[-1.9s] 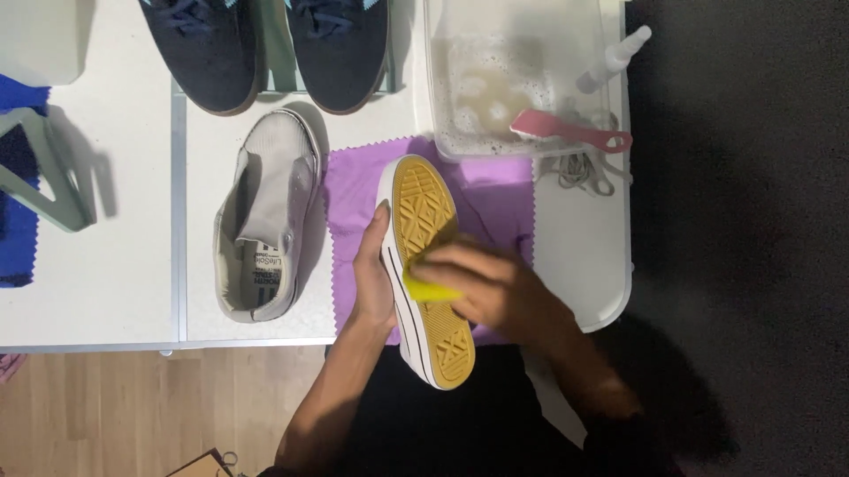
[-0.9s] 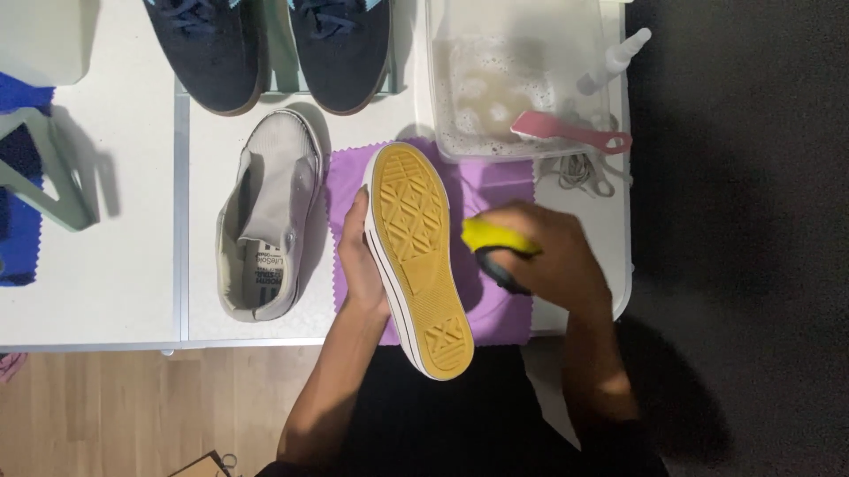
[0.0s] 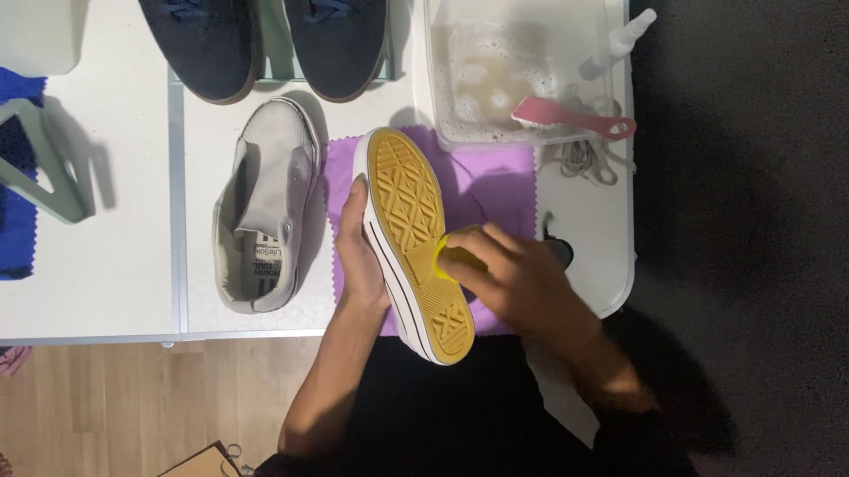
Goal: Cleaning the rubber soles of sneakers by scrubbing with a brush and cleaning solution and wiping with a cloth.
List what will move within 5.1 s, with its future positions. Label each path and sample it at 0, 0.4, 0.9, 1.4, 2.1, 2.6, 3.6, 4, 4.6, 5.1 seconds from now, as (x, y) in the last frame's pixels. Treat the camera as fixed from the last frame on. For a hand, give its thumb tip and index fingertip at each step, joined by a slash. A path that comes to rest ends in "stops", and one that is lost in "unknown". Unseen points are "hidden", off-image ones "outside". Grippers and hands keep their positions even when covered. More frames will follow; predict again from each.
white sneaker with gum sole: (411, 246) (412, 247) (408, 243) (413, 251) (410, 264) (412, 270) (433, 277) (420, 260) (355, 193) (414, 250)
yellow and dark gray cloth: (448, 258) (450, 263) (444, 265) (453, 236) (448, 257) (455, 252) (447, 192) (496, 201) (433, 353) (396, 142)
left hand: (363, 174)/(386, 164) (364, 177)/(385, 166) (359, 182)/(390, 167) (358, 187)/(397, 172) (363, 188)/(408, 175) (371, 192)/(414, 182) (402, 193)/(442, 188) (392, 194)/(429, 183) (276, 124)/(340, 99) (375, 142)/(416, 125)
right hand: (455, 265)/(442, 261) (451, 283)/(427, 271) (441, 282)/(423, 271) (441, 269)/(431, 264) (451, 266)/(443, 257) (470, 250)/(458, 244) (420, 190)/(424, 178) (455, 191)/(453, 163) (439, 364)/(420, 329) (400, 179)/(386, 155)

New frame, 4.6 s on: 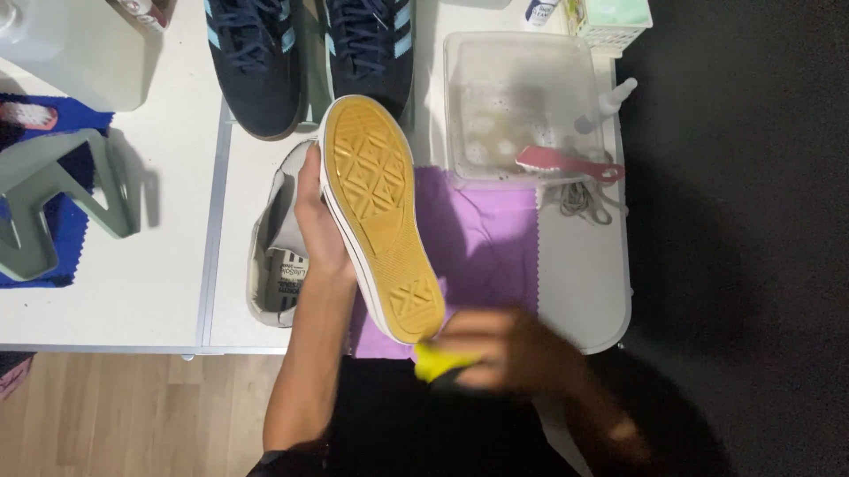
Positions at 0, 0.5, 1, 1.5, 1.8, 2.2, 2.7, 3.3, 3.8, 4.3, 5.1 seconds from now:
white sneaker with gum sole: (379, 220) (431, 273) (423, 237) (389, 199) (424, 223) (396, 217) (429, 270) (351, 234) (418, 279) (422, 271) (427, 249)
yellow and dark gray cloth: (444, 363) (419, 178) (515, 289) (462, 344) (497, 226) (440, 327) (429, 163) (527, 352) (539, 294) stops
left hand: (320, 159)/(371, 142) (401, 177)/(434, 166) (378, 167)/(416, 156) (328, 139)/(360, 123) (364, 159)/(401, 143) (332, 156)/(380, 136) (385, 195)/(430, 184) (276, 173)/(339, 149) (423, 230)/(399, 210) (407, 237)/(404, 219) (432, 280)/(414, 223)
right hand: (449, 375)/(432, 343) (419, 209)/(409, 188) (509, 284)/(479, 262) (458, 330)/(443, 303) (501, 224)/(500, 186) (431, 332)/(422, 306) (432, 195)/(430, 167) (539, 341)/(515, 323) (436, 335)/(449, 275) (462, 303)/(464, 266) (462, 280)/(467, 301)

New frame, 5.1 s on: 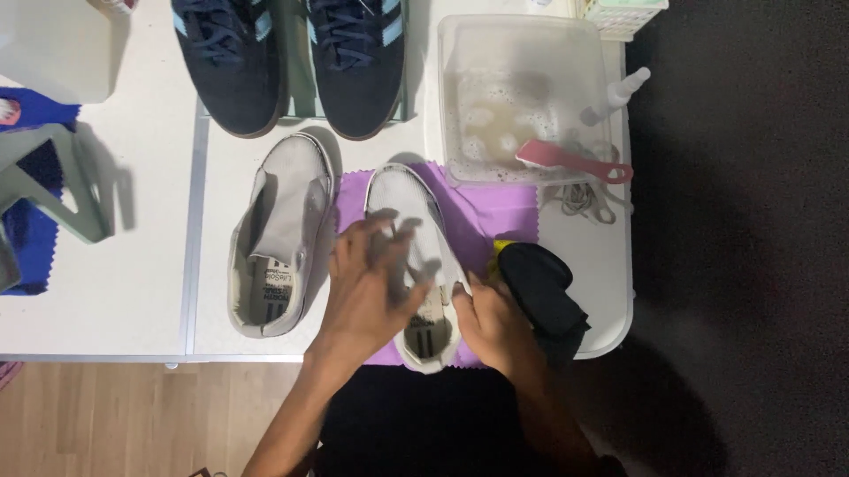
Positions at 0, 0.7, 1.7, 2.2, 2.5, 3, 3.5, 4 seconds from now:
white sneaker with gum sole: (419, 262) (409, 254) (407, 265) (400, 247) (390, 243) (382, 237) (356, 226) (351, 231)
white sneaker with gum sole: (280, 235) (286, 231) (336, 262) (534, 272) (563, 269) (507, 287) (448, 296) (510, 277)
left hand: (426, 285)/(407, 225) (331, 253)/(292, 239) (287, 300)/(298, 306) (470, 314)/(468, 285) (430, 335)/(409, 303) (395, 325)/(394, 301) (379, 327)/(369, 299) (429, 357)/(421, 267)
right hand: (459, 282)/(464, 302) (449, 279)/(451, 251) (436, 273)/(431, 255) (533, 284)/(526, 224) (577, 283)/(580, 233) (524, 300)/(522, 247) (471, 308)/(469, 268) (522, 293)/(540, 251)

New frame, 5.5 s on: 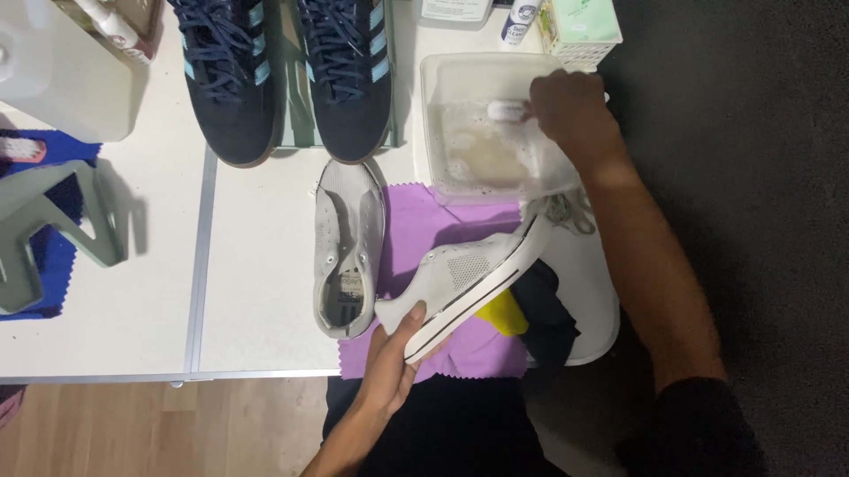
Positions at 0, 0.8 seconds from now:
white sneaker with gum sole: (460, 281) (468, 265)
pink scrub brush: (523, 110) (512, 163)
left hand: (423, 307)/(434, 298) (440, 301)/(423, 287)
right hand: (550, 112)/(553, 118) (534, 141)/(533, 153)

